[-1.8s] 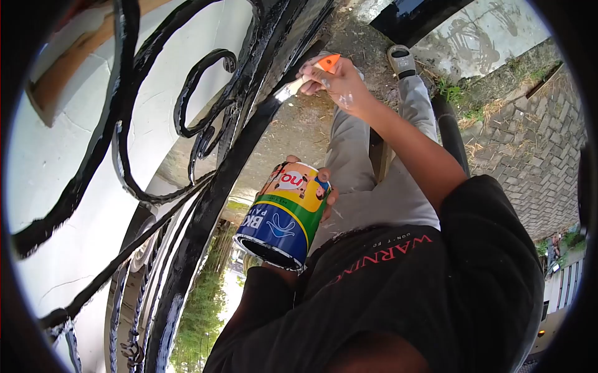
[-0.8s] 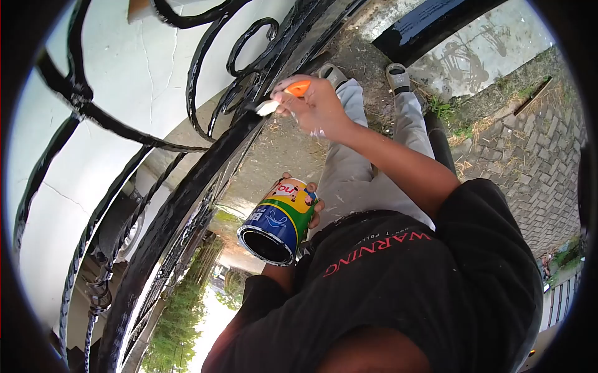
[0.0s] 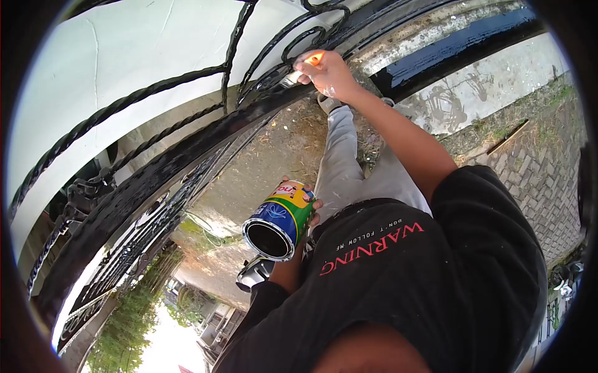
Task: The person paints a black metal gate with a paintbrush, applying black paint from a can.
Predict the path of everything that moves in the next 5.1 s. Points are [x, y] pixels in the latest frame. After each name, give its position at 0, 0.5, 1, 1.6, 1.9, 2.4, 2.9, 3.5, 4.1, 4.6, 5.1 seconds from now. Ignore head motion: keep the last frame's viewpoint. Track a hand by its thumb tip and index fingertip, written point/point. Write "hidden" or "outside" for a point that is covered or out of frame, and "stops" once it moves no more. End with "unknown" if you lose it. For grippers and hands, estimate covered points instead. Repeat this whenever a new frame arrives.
open paint can with colorful label: [279, 220] [281, 223] [280, 221] [272, 240] [263, 247] [238, 259] [228, 231] [183, 256] [180, 265] [190, 288] [180, 283]
paintbrush with orange-tipped handle: [299, 73] [308, 89] [341, 83] [324, 83] [441, 108] [490, 149] [455, 139] hidden hidden hidden hidden
left hand: [281, 182]/[298, 187] [282, 186]/[293, 179] [283, 187]/[292, 174] [264, 221]/[270, 200] [250, 236]/[258, 209] [223, 250]/[229, 225] [207, 230]/[218, 219] [186, 263]/[183, 248] [188, 276]/[180, 259] [187, 288]/[181, 281] [179, 282]/[174, 277]
right hand: [297, 67]/[295, 69] [317, 78]/[312, 78] [339, 83]/[339, 81] [329, 74]/[326, 77] [442, 98]/[443, 104] [491, 141]/[492, 144] [451, 129]/[454, 133] [349, 99]/[356, 101] [300, 126]/[304, 127] [252, 154]/[256, 150] [207, 181]/[212, 180]

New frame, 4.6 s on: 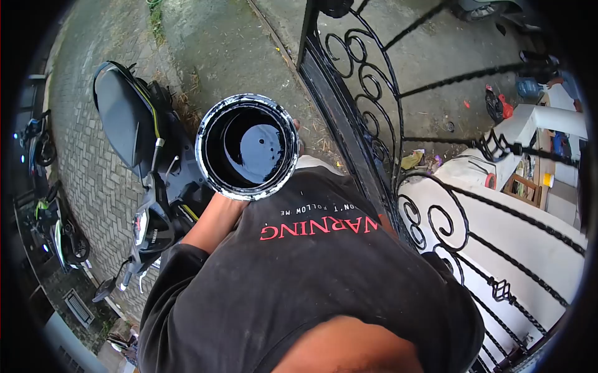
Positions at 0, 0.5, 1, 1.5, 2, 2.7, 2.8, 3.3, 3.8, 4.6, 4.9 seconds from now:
open paint can with colorful label: [247, 147] [196, 22] outside outside outside outside outside outside outside outside outside
left hand: [234, 118]/[271, 103] [196, 16]/[224, 6] outside outside outside outside outside outside outside outside outside
right hand: [371, 220]/[372, 222] [363, 154]/[364, 164] [277, 169]/[286, 171] [297, 117]/[292, 125] [208, 99]/[209, 103] [203, 103]/[203, 108] [201, 105]/[201, 110] [197, 98]/[197, 104] [193, 102]/[194, 106] stops

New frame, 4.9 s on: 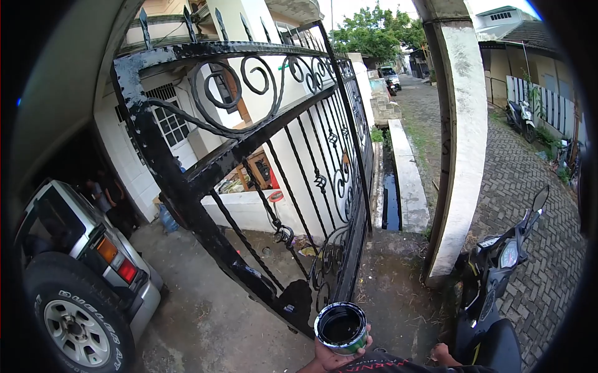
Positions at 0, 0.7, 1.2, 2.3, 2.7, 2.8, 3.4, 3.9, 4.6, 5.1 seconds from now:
open paint can with colorful label: [341, 328] [336, 332] [328, 333] [371, 286] [378, 280] [380, 281] [380, 287] [372, 287] [378, 280] [380, 279]
left hand: [324, 323]/[363, 320] [324, 327]/[358, 326] [309, 330]/[349, 325] [366, 281]/[386, 276] [372, 276]/[392, 271] [374, 276]/[394, 271] [374, 281]/[392, 273] [362, 283]/[386, 276] [371, 276]/[389, 269] [373, 276]/[391, 269]
right hand: [430, 353]/[432, 353] [426, 354]/[429, 354] [422, 355]/[423, 354] [432, 340]/[433, 340] [436, 335]/[436, 334] [435, 337]/[436, 336] [447, 332]/[448, 333] [444, 327]/[444, 327] stops

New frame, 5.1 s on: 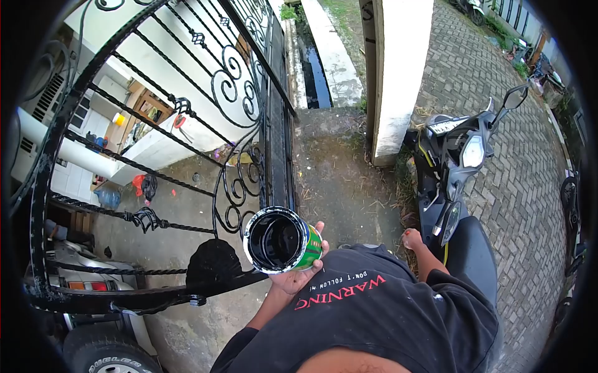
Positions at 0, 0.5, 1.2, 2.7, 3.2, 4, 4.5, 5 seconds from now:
open paint can with colorful label: [281, 241] [279, 245] [293, 219] [295, 256] [303, 271] [317, 202] [317, 216] [324, 250]
paintbrush with orange-tipped handle: hidden [380, 187] [276, 235] [292, 280] [316, 292] [340, 161] [318, 181] [301, 202]
left hand: [269, 238]/[294, 219] [267, 242]/[291, 222] [252, 229]/[283, 207] [262, 264]/[280, 246] [272, 279]/[293, 262] [286, 217]/[305, 198] [291, 224]/[307, 210] [308, 249]/[319, 237]
right hand: [403, 235]/[403, 235] [381, 188]/[381, 188] [256, 222]/[279, 226] [280, 266]/[299, 273] [307, 280]/[322, 285] [338, 127]/[344, 140] [318, 159]/[316, 165] [307, 200]/[305, 197]

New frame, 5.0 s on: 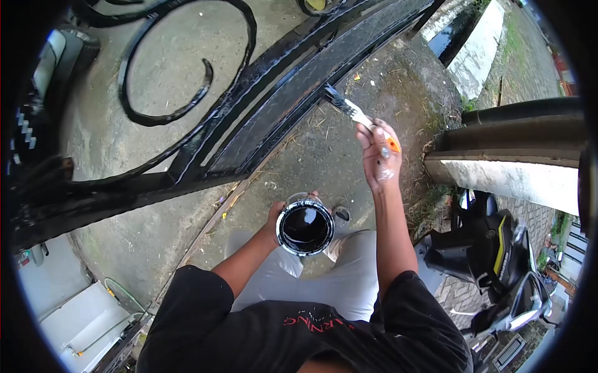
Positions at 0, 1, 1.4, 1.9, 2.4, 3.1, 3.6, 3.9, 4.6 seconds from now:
open paint can with colorful label: [305, 225] [310, 224] [308, 216] [300, 218] [296, 221] [292, 225] stops
paintbrush with orange-tipped handle: [363, 118] [244, 190] [243, 189] [241, 181] [251, 180] [254, 186] [247, 169] [242, 174] [248, 171]
left hand: [282, 200]/[316, 193] [300, 198]/[318, 200] [304, 205]/[321, 208] [292, 200]/[311, 204] [293, 204]/[309, 205] [283, 207]/[307, 208] [282, 205]/[304, 210] [286, 204]/[306, 207] [288, 203]/[306, 209]
right hand: [380, 129]/[376, 117] [254, 193]/[252, 191] [265, 201]/[253, 199] [263, 194]/[253, 194] [256, 191]/[252, 192] [262, 193]/[258, 192] [261, 183]/[256, 182] [262, 193]/[255, 191] [261, 189]/[257, 189]

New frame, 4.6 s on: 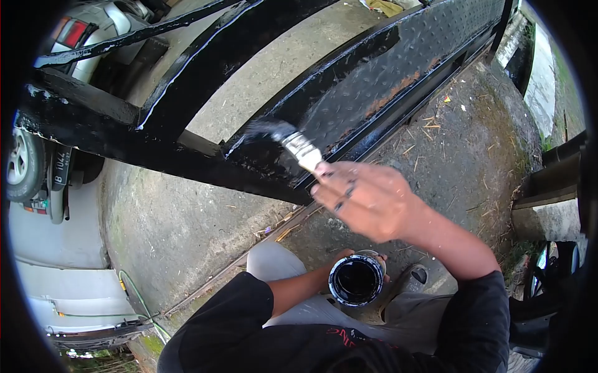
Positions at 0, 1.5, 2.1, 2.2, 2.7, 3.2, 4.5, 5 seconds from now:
paintbrush with orange-tipped handle: [310, 159] [444, 71] [358, 155] [410, 112] [322, 181] [326, 194] [321, 198] [332, 204]
left hand: [361, 249]/[385, 262] [356, 246]/[390, 253] stops
right hand: [331, 204]/[324, 200] [448, 82]/[446, 79] [369, 171]/[367, 167] [405, 135]/[402, 131] [345, 210]/[338, 204] [347, 221]/[337, 213] [338, 221]/[331, 214] [342, 215]/[336, 212]

